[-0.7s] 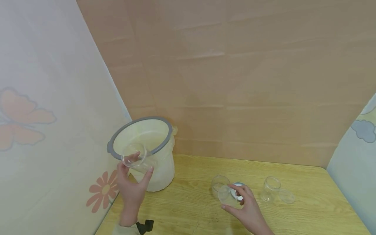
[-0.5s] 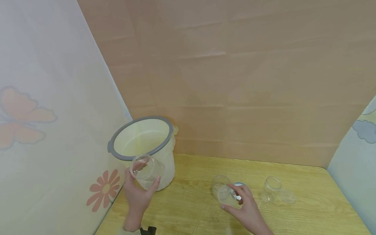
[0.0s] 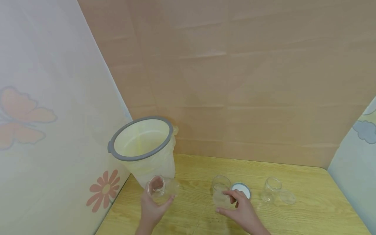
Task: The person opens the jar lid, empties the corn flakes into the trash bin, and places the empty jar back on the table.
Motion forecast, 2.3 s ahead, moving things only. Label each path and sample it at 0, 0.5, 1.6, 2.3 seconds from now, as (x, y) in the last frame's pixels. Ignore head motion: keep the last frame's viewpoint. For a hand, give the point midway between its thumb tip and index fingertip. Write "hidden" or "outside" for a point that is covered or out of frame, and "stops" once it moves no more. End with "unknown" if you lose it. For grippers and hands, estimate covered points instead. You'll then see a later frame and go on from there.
clear plastic jar: (162, 188) (171, 196) (178, 181) (179, 180)
clear round plastic lid: (222, 200) (215, 207) (200, 195) (200, 187)
left hand: (169, 189) (177, 196) (182, 185) (182, 183)
right hand: (222, 204) (216, 211) (204, 199) (206, 191)

